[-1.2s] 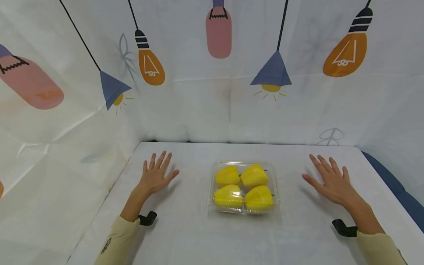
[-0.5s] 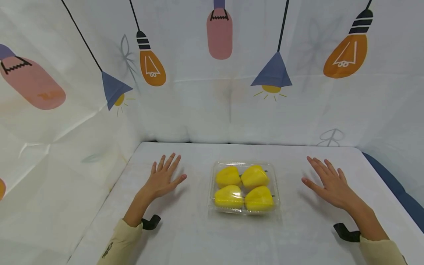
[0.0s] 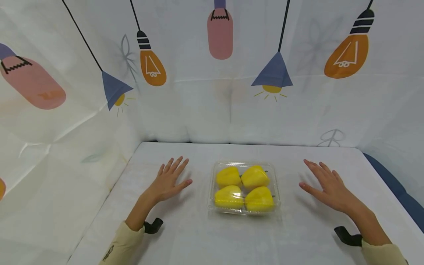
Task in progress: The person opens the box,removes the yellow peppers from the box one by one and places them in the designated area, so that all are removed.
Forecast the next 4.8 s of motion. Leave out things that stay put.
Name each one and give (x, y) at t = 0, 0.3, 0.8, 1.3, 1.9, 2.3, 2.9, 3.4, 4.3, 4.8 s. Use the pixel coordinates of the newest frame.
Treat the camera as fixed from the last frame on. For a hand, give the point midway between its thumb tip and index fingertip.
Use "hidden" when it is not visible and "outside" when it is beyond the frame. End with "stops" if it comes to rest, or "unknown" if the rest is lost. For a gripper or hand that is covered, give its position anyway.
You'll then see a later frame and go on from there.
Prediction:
right hand: (306, 174) (303, 176) (299, 180) (295, 183) (292, 187) (289, 190) (285, 195) (283, 198) stops

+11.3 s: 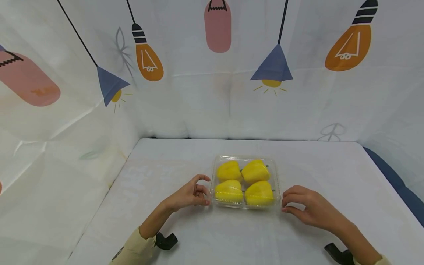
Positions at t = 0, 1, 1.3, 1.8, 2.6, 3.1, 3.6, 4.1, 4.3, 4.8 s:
clear plastic clamshell box: (245, 183) (244, 182) (245, 182) (244, 181) (244, 180) (245, 178) (245, 175) (245, 169) stops
right hand: (286, 214) (282, 207) (284, 207) (286, 205) (290, 183) (289, 168) (287, 152) (284, 145) (282, 144) (275, 146)

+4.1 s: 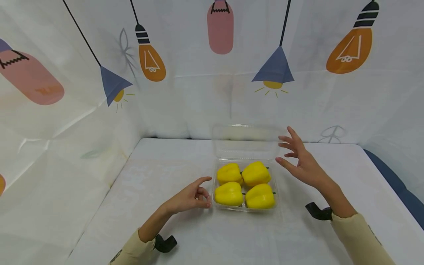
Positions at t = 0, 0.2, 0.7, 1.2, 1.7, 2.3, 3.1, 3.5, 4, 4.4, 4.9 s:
right hand: (285, 146) (283, 146) (276, 148) (274, 149) (273, 153) (273, 156) (273, 158) (272, 160) (277, 157) (279, 161) (277, 168)

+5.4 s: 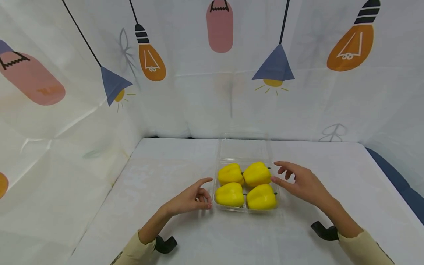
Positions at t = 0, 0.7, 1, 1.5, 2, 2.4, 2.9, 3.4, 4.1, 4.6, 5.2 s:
right hand: (276, 174) (273, 184) (272, 189) (268, 195) (266, 197) (264, 198) (264, 196) (266, 194) (267, 193) (268, 193) (272, 192)

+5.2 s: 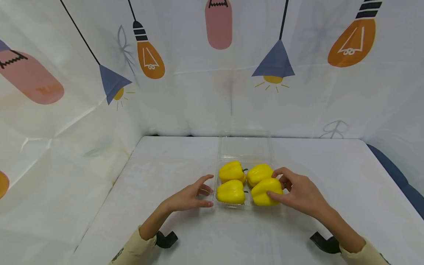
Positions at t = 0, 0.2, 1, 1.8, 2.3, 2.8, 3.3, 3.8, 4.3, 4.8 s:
yellow bell pepper: (267, 191) (267, 191) (277, 186) (290, 179) (297, 176) stops
right hand: (273, 190) (273, 189) (285, 183) (298, 175) (306, 171) stops

